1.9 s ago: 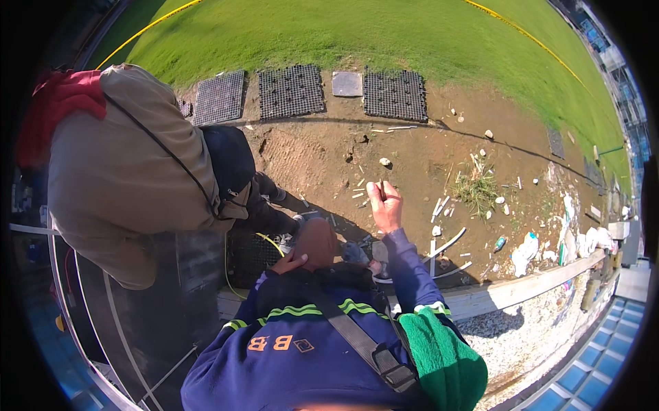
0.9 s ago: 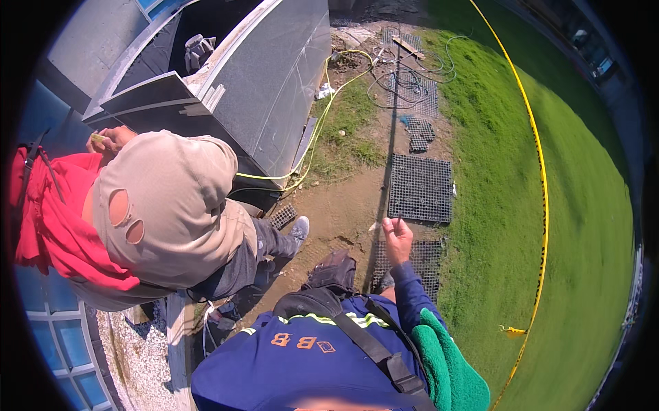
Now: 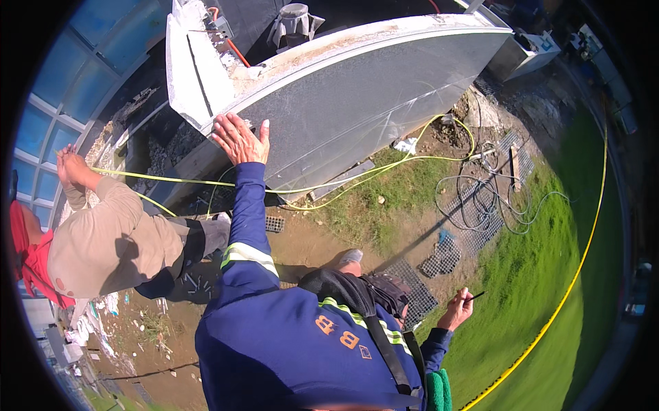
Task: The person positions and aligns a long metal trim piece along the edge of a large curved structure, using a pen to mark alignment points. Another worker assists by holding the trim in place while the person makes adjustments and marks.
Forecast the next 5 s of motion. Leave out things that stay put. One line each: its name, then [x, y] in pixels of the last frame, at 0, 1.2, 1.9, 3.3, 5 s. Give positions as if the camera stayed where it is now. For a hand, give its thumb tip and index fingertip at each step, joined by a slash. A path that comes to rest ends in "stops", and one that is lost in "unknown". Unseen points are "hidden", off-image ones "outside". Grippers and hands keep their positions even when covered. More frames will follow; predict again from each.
thin black pen: [474, 297] [505, 214] [532, 155] [556, 125] [529, 60]
left hand: [268, 122]/[227, 113] [350, 61]/[297, 68] [396, 40]/[375, 45] [488, 26]/[481, 30] unknown
right hand: [467, 290]/[460, 294] [495, 215]/[494, 220] [524, 159]/[525, 163] [552, 126]/[553, 129] [526, 61]/[524, 63]

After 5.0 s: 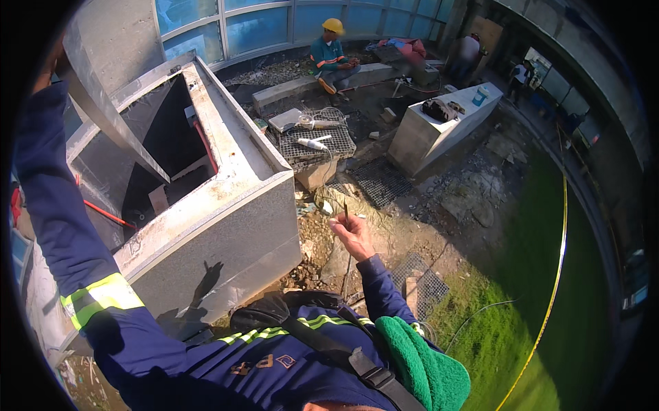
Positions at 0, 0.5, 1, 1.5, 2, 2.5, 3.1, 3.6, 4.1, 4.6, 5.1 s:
long silver metal trim piece: hidden hidden [49, 254] [223, 358] [175, 331] [163, 269] [158, 268] [155, 269] [122, 294] [113, 299] [109, 303]
thin black pen: [346, 215] [314, 214] [309, 166] [333, 261] [327, 242] [306, 185] [308, 177] [310, 175] [323, 166] hidden hidden
right hand: [331, 225]/[332, 226] [300, 228]/[305, 234] [297, 179]/[272, 164] [314, 265]/[319, 258] [303, 248]/[309, 248] [282, 188]/[290, 190] [286, 178]/[292, 182] [289, 175]/[294, 181] [305, 169]/[309, 171] [306, 167]/[307, 159] [284, 177]/[290, 176]

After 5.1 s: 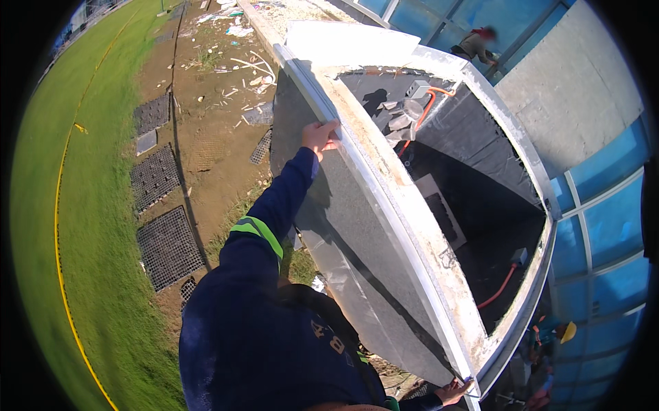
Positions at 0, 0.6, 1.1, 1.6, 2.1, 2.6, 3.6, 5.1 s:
long silver metal trim piece: [385, 206] [385, 206] [385, 212] [423, 286] [428, 281] [430, 284] [429, 285] [409, 268]
left hand: [337, 121]/[335, 125] [334, 118]/[318, 106] [334, 118]/[315, 106] [322, 97]/[320, 97] [323, 94]/[322, 95] [323, 93]/[323, 98] [323, 92]/[322, 95] [321, 129]/[313, 100]

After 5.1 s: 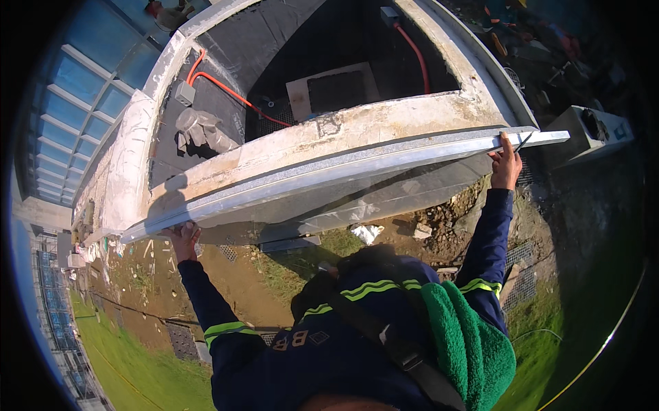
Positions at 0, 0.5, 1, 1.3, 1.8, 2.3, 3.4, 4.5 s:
long silver metal trim piece: [324, 176] [290, 186] [255, 180] [251, 178] [248, 164] [280, 128] [249, 160] [260, 178]
left hand: [187, 223]/[166, 222] [199, 218]/[191, 221] [237, 202]/[189, 216] [236, 203]/[193, 217] [241, 198]/[191, 210] unknown
right hand: [505, 135]/[503, 142] [510, 134]/[506, 138] [504, 132]/[502, 126] [513, 125]/[509, 126] [500, 116]/[498, 119] [498, 108]/[497, 112] [500, 107]/[501, 113] [522, 121]/[518, 127]

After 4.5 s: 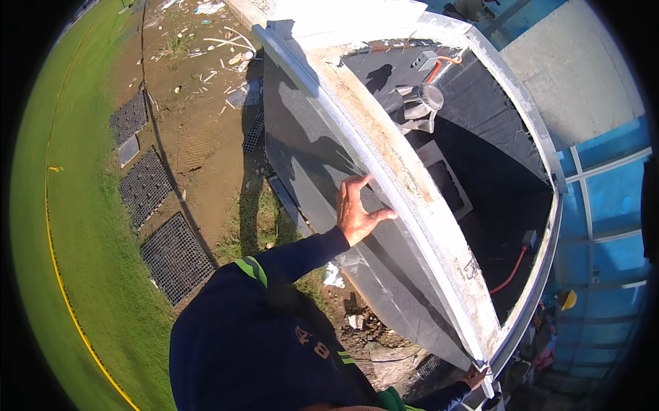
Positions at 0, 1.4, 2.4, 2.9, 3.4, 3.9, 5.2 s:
long silver metal trim piece: [391, 197] [466, 299] [462, 311] [467, 306] [466, 309] [444, 286] [428, 234]
thin black pen: [486, 374] [485, 358] [473, 382] [483, 373] [484, 374] hidden hidden
left hand: [393, 215]/[366, 176] [398, 200]/[375, 150] [411, 230]/[381, 181] [414, 222]/[384, 173] [413, 224]/[386, 175] [404, 224]/[390, 194] [415, 207]/[387, 182]
right hand: [492, 368]/[484, 365] [473, 351]/[478, 368] [481, 380]/[476, 374] [489, 364]/[479, 362] stops

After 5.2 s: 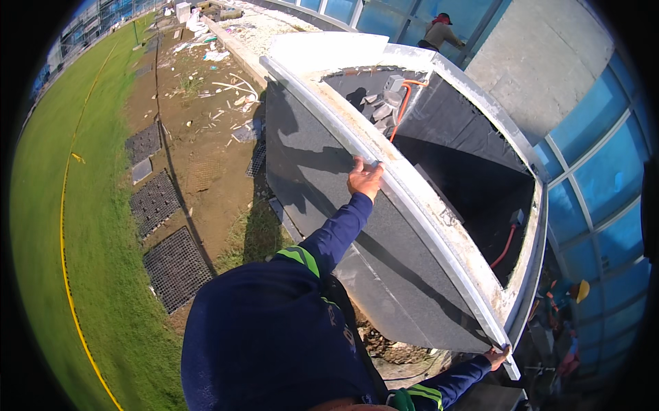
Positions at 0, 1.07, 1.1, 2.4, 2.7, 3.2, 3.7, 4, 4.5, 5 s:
long silver metal trim piece: [404, 200] [402, 204] [402, 204] [401, 202] [402, 202] [401, 202] [401, 203] [414, 221] [441, 249] [431, 236]
left hand: [383, 168]/[360, 157] [384, 171]/[361, 161] [384, 171]/[361, 161] [383, 167]/[360, 159] [383, 167]/[360, 159] [383, 167]/[361, 158] [391, 186]/[354, 155] [389, 198]/[347, 154] [385, 188]/[357, 158] [385, 187]/[357, 157]
right hand: [506, 346]/[508, 346] [511, 350]/[509, 348] [511, 350]/[509, 348] [512, 348]/[508, 346] [512, 347]/[509, 346] [511, 348]/[508, 347] [512, 347]/[507, 348] [508, 349]/[504, 350] [506, 344]/[496, 347] [484, 366]/[492, 369]

